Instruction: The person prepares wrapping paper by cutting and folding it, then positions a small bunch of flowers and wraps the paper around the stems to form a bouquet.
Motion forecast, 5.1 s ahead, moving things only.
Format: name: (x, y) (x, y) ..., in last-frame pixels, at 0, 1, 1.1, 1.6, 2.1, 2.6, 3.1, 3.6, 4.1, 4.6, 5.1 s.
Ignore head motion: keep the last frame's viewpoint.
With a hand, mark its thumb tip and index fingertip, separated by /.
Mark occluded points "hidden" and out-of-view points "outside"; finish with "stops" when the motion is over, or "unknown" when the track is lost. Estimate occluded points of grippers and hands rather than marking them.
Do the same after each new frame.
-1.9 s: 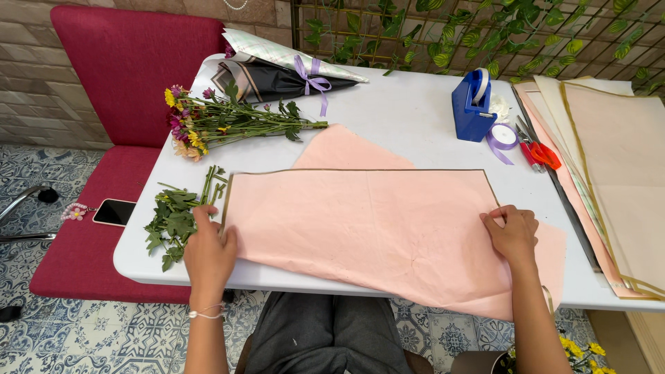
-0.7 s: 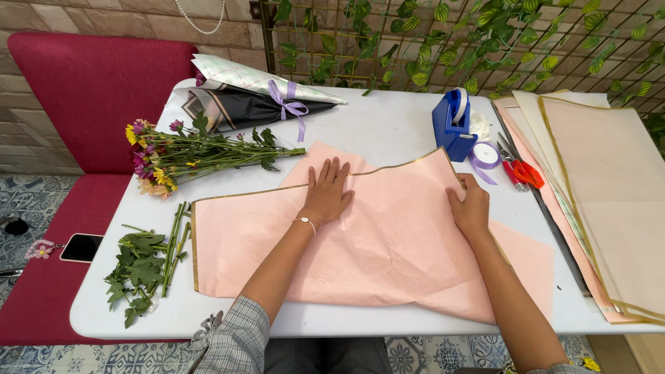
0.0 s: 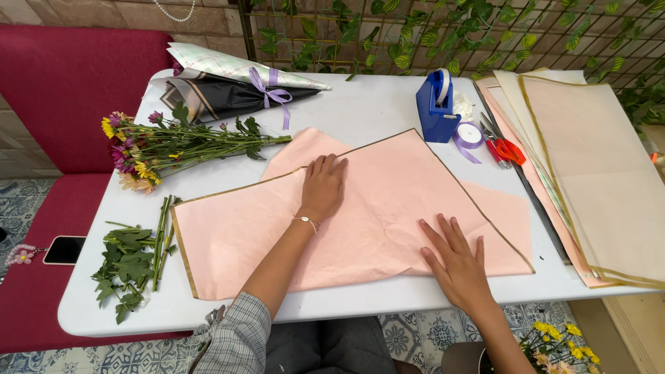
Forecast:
pink gold-edged wrapping paper: (364, 220) (364, 234) (363, 233) (364, 229) (366, 230) (362, 225) (359, 224) (350, 225) (353, 230) (355, 229) (367, 224)
left hand: (340, 179)/(345, 160) (366, 227)/(341, 165) (365, 228)/(343, 163) (352, 202)/(334, 170) (351, 196)/(332, 162) (322, 179)/(313, 178) (286, 188)/(271, 187) (256, 182)/(240, 161) (342, 262)/(314, 216) (281, 265)/(261, 229) (213, 290)/(212, 285)
right hand: (424, 249)/(420, 222) (386, 237)/(397, 202) (385, 239)/(394, 204) (379, 237)/(385, 200) (378, 237)/(381, 202) (373, 226)/(374, 195) (375, 222)/(374, 195) (374, 221)/(372, 194) (381, 224)/(380, 198) (394, 218)/(395, 194) (404, 216)/(406, 191)

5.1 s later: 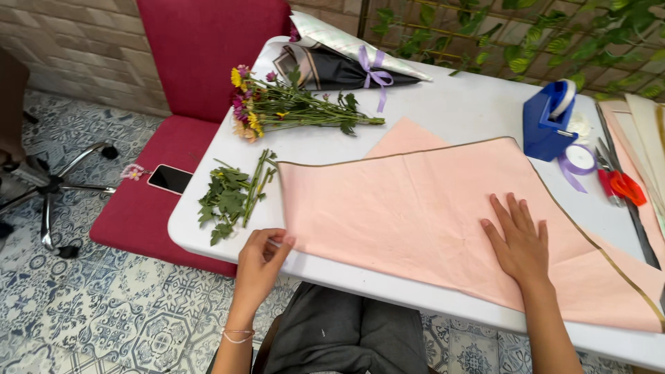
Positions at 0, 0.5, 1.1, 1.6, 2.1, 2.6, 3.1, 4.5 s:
pink gold-edged wrapping paper: (447, 218) (459, 219) (449, 221) (452, 219) (445, 216) (446, 224) (425, 214) (426, 220)
bunch of yellow and purple flowers: (291, 107) (291, 107) (291, 107) (291, 107) (291, 107) (291, 107) (291, 107) (454, 145)
left hand: (291, 238)/(288, 235) (277, 225)/(280, 215) (438, 226)/(437, 190) (444, 218)/(434, 181) (444, 215)/(432, 178) (396, 180)/(390, 160) (334, 214)/(322, 186) (418, 206)/(402, 176)
right hand: (484, 222)/(491, 197) (483, 221)/(489, 197) (479, 220)/(488, 198) (534, 242)/(549, 220) (578, 268)/(597, 252) (404, 207)/(408, 170) (363, 218)/(368, 189) (433, 225)/(474, 184)

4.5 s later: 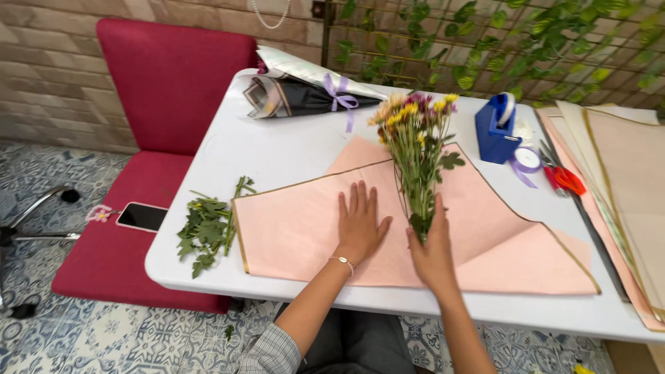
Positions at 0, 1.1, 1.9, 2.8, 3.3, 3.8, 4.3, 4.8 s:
pink gold-edged wrapping paper: (400, 229) (430, 230) (430, 224) (411, 230) (409, 232) (429, 224) (455, 202) (452, 213)
bunch of yellow and purple flowers: (416, 156) (407, 183) (407, 180) (404, 180) (404, 190) (414, 181) (407, 139) (407, 139)
left hand: (391, 217)/(374, 190) (403, 214)/(382, 184) (409, 218)/(382, 192) (301, 293)/(309, 260) (299, 263)/(307, 259) (380, 233)/(375, 203) (415, 236)/(412, 200) (430, 240)/(436, 213)
right hand: (407, 232)/(438, 190) (402, 257)/(422, 223) (400, 246)/(412, 213) (398, 251)/(409, 215) (333, 293)/(345, 244) (391, 243)/(407, 210) (424, 256)/(479, 236) (430, 257)/(433, 238)

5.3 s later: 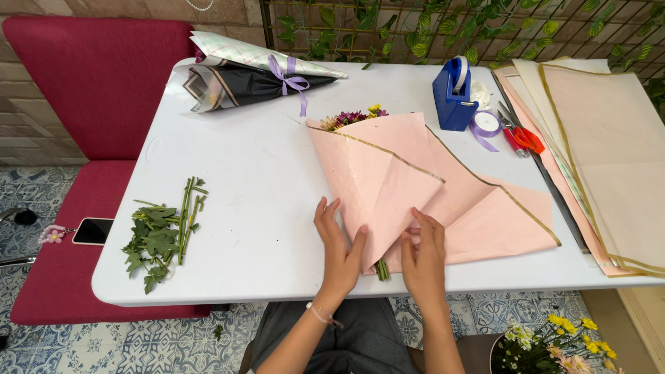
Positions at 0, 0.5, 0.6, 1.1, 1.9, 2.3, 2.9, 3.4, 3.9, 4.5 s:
pink gold-edged wrapping paper: (405, 189) (402, 186) (402, 186) (403, 189) (404, 188) (400, 186) (401, 190) (404, 188) (413, 160) (383, 135)
left hand: (362, 227)/(338, 199) (390, 271)/(367, 237) (388, 265)/(372, 235) (378, 264)/(381, 252) (389, 254)/(389, 246) (398, 206)/(398, 201) (394, 213)/(394, 203) (394, 216)/(394, 203) (389, 213)/(385, 208) (376, 195)/(370, 172)
right hand: (406, 238)/(414, 210) (395, 235)/(412, 215) (395, 234)/(411, 215) (393, 233)/(397, 214) (392, 238)/(385, 215) (395, 232)/(387, 216) (469, 259)/(496, 252) (432, 249)/(440, 233) (393, 224)/(414, 191) (366, 229)/(371, 214)

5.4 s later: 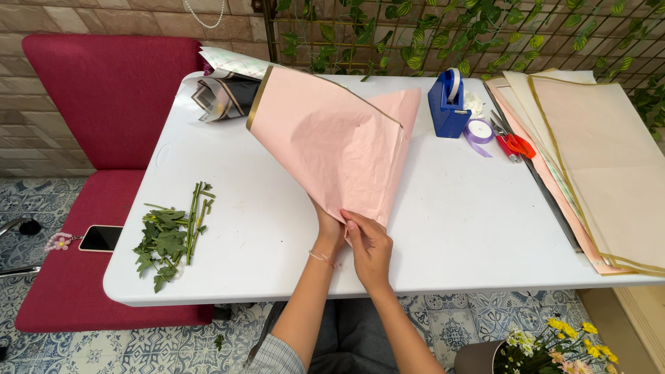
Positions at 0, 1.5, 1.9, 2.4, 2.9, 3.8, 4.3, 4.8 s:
pink gold-edged wrapping paper: (343, 148) (352, 168) (348, 167) (354, 157) (366, 134) (365, 122) (357, 118) (347, 119)
bunch of yellow and purple flowers: hidden (381, 264) hidden hidden hidden hidden hidden (306, 69)
left hand: (308, 186)/(335, 173) (353, 204)/(351, 197) (353, 206)/(354, 201) (349, 207)/(353, 203) (358, 196)/(357, 207) (390, 200)/(369, 175) (404, 184)/(367, 157) (391, 183)/(344, 150)
right hand: (352, 221)/(343, 211) (371, 237)/(365, 236) (368, 233)/(368, 240) (363, 234)/(364, 237) (366, 228)/(367, 234) (359, 235)/(363, 235) (361, 227)/(366, 224) (363, 228)/(361, 228)

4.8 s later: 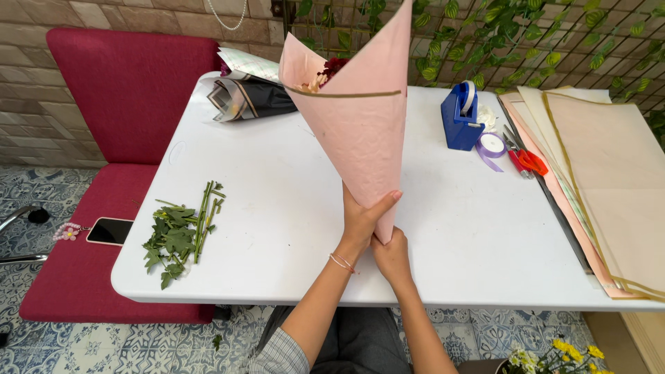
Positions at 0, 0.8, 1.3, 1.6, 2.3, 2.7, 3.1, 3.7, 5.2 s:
pink gold-edged wrapping paper: (364, 127) (381, 124) (347, 137) (360, 156) (350, 165) (346, 172) (344, 172) (326, 174) (331, 134)
bunch of yellow and purple flowers: (325, 75) (377, 77) (312, 108) (325, 138) (307, 152) (303, 162) (304, 164) (284, 165) (312, 94)
left hand: (406, 194)/(360, 158) (401, 184)/(365, 144) (395, 162)/(364, 144) (400, 184)/(374, 160) (398, 171)/(363, 163) (395, 167)/(357, 170) (400, 175)/(348, 178) (376, 171)/(334, 185) (335, 162)/(346, 156)
right hand: (372, 237)/(370, 236) (372, 202)/(376, 197) (391, 203)/(394, 203) (405, 207)/(408, 202) (420, 194)/(426, 195) (417, 191)/(428, 193) (422, 184)/(428, 197) (404, 197)/(410, 197) (389, 205)/(398, 205)

